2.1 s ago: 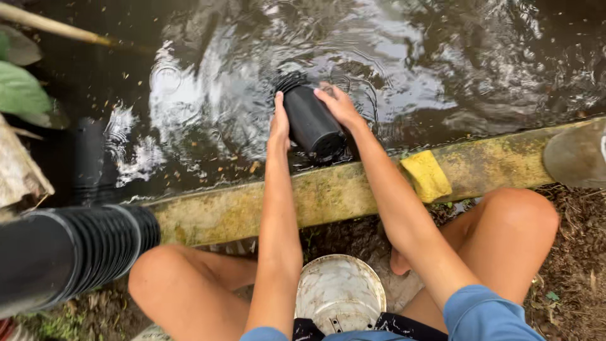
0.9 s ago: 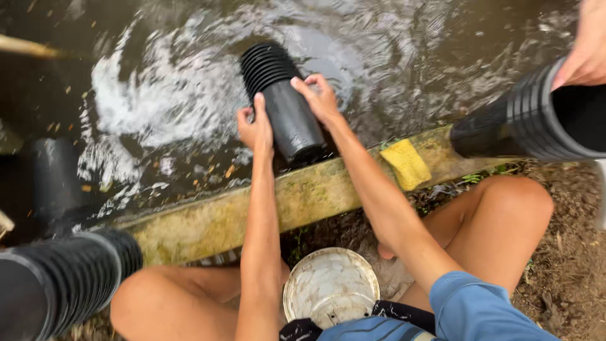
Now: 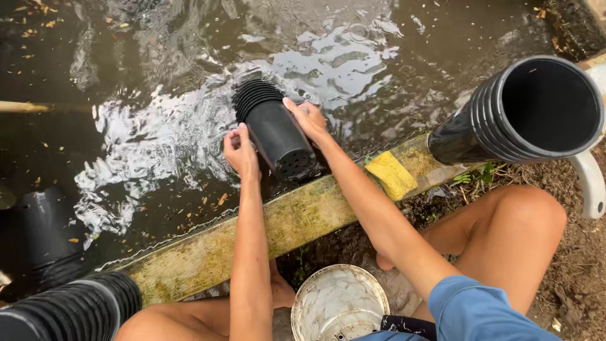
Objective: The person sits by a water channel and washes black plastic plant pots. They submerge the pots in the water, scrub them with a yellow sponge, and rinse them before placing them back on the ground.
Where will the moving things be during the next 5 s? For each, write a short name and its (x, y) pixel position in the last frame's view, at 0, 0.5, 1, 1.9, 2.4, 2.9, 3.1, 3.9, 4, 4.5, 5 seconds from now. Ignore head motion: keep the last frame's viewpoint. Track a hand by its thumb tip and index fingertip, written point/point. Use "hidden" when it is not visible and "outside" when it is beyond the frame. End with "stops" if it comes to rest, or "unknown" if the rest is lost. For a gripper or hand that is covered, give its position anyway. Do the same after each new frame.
tall stack of black plastic pots: (275, 128) (272, 129) (278, 134) (288, 138) (290, 140) (282, 147) (275, 141) (277, 122) (279, 116) (274, 109) (272, 116)
left hand: (242, 124)/(244, 131) (240, 125)/(242, 134) (244, 130)/(247, 140) (247, 131)/(251, 140) (275, 126)/(252, 152) (270, 131)/(241, 140) (244, 130)/(244, 143) (260, 132)/(215, 130) (259, 132)/(228, 137) (256, 127)/(252, 129) (262, 125)/(256, 130)
right hand: (288, 102)/(298, 115) (286, 106)/(292, 111) (290, 109)/(295, 111) (295, 110)/(302, 115) (280, 110)/(285, 104) (285, 115)/(292, 111) (280, 116)/(288, 119) (306, 139)/(274, 100) (301, 129)/(280, 100) (281, 116)/(283, 112) (289, 115)/(293, 112)

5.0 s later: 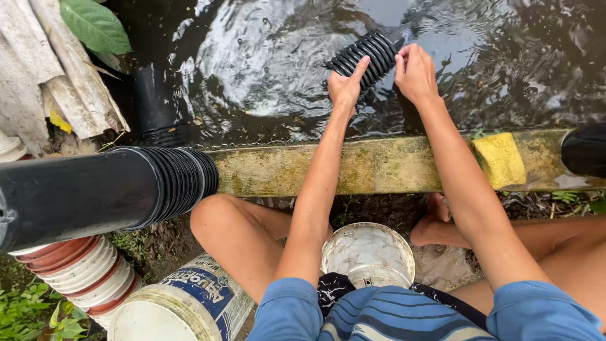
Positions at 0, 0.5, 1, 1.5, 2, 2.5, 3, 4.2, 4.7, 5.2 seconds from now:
tall stack of black plastic pots: (381, 52) (360, 66) (370, 59) (380, 41) (379, 38) (378, 45) (369, 44) (387, 46) (419, 37) (407, 49)
left hand: (368, 59)/(357, 64) (368, 62)/(356, 81) (368, 67)/(356, 71) (368, 69)/(371, 80) (374, 64)/(373, 74) (374, 68)/(370, 78) (350, 70)/(347, 86) (374, 66)/(376, 80) (411, 34)/(407, 17) (398, 19)/(377, 37)
right hand: (398, 57)/(404, 55) (397, 61)/(402, 60) (397, 61)/(402, 57) (374, 79)/(380, 63) (377, 75)/(378, 60) (378, 78)/(379, 63) (366, 84)/(369, 71) (385, 77)/(385, 69) (392, 74)/(394, 72) (387, 81)/(388, 81)

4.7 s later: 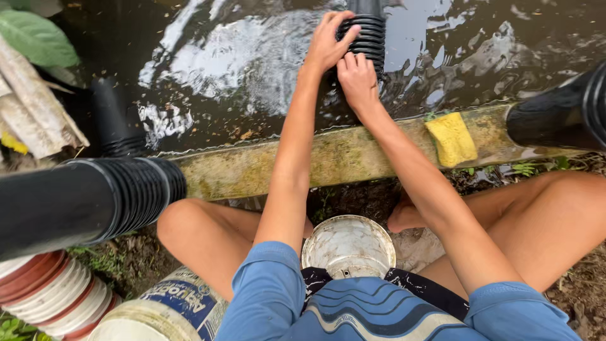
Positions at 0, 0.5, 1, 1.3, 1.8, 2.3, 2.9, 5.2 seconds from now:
tall stack of black plastic pots: (364, 33) (354, 45) (332, 64) (317, 84) (312, 74) (321, 75) (321, 40) (325, 70)
left hand: (356, 30)/(350, 15) (342, 18)/(325, 36) (307, 22)/(301, 49) (290, 39)/(277, 47) (294, 40)/(286, 50) (298, 38)/(292, 31) (290, 36)/(295, 39) unknown
right hand: (344, 71)/(345, 68) (339, 78)/(339, 78) (331, 86)/(332, 86) (327, 92)/(327, 94) (314, 107)/(319, 107) (331, 99)/(330, 104) (340, 45)/(355, 44) (332, 69)/(327, 77)

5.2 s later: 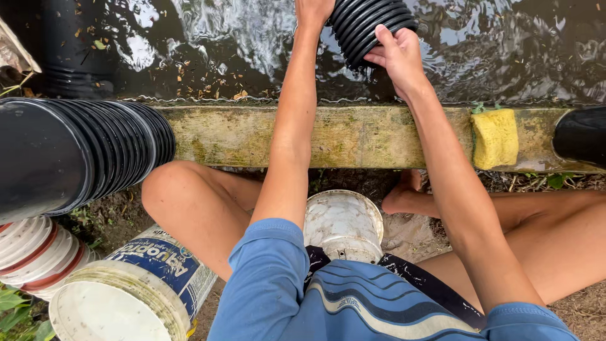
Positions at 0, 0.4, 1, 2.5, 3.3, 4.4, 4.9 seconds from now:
tall stack of black plastic pots: (369, 24) (390, 12) outside (394, 29) (389, 21) (341, 7) (302, 21)
right hand: (380, 25)/(369, 35) outside/(428, 15) (425, 6)/outside (379, 58)/(434, 21) (401, 77)/(454, 35) (380, 67)/(386, 36) (323, 49)/(338, 17)

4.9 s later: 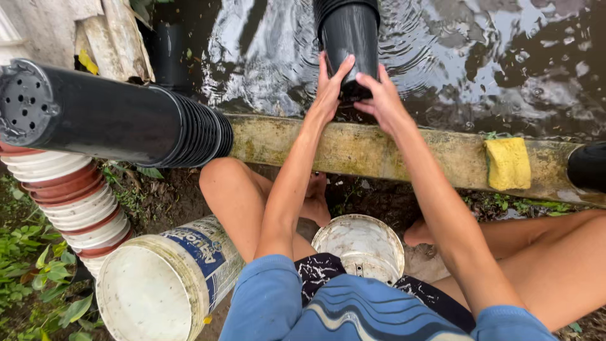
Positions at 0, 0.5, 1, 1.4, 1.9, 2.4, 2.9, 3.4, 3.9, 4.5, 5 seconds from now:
tall stack of black plastic pots: (348, 40) (347, 21) outside outside stops
short stack of black pots with label: (588, 166) (588, 166) outside outside (453, 40) (398, 64) (386, 69) (389, 69) (384, 90) stops
left hand: (349, 61)/(327, 50) (363, 47)/(322, 13) (356, 30)/(325, 3) (353, 53)/(334, 19) (346, 46)/(343, 38) (381, 75)/(349, 66) (393, 92)/(353, 72) (393, 96)/(355, 74) (370, 60)/(360, 54) (375, 54)/(365, 60) (378, 51)/(366, 59)
right hand: (360, 75)/(373, 61) (402, 88)/(406, 71) outside outside (531, 36)/(530, 47) (436, 63)/(449, 56) (417, 70)/(427, 61) (418, 71)/(423, 66) (418, 68)/(420, 68) (417, 59)/(425, 63) (419, 57)/(424, 66)

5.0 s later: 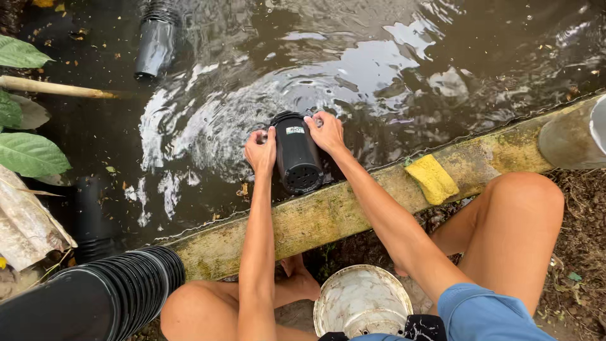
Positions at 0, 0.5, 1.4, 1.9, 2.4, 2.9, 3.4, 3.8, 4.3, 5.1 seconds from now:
short stack of black pots with label: (296, 152) (304, 153) (306, 160) (305, 175) (314, 190) (325, 193) (328, 196) (315, 178) (294, 139) (302, 141)
left hand: (272, 129)/(266, 136) (271, 134)/(268, 140) (270, 144)/(272, 157) (266, 152)/(268, 162) (275, 175)/(270, 175) (288, 176)/(279, 179) (294, 182)/(283, 162) (274, 158)/(260, 152) (260, 122)/(261, 132) (271, 120)/(263, 128)
right hand: (307, 119)/(315, 123) (310, 121)/(319, 124) (307, 128)/(319, 133) (310, 134)/(321, 137) (334, 151)/(339, 150) (345, 153)/(353, 153) (342, 152)/(347, 150) (319, 142)/(325, 138) (301, 105)/(308, 108) (309, 106)/(319, 110)

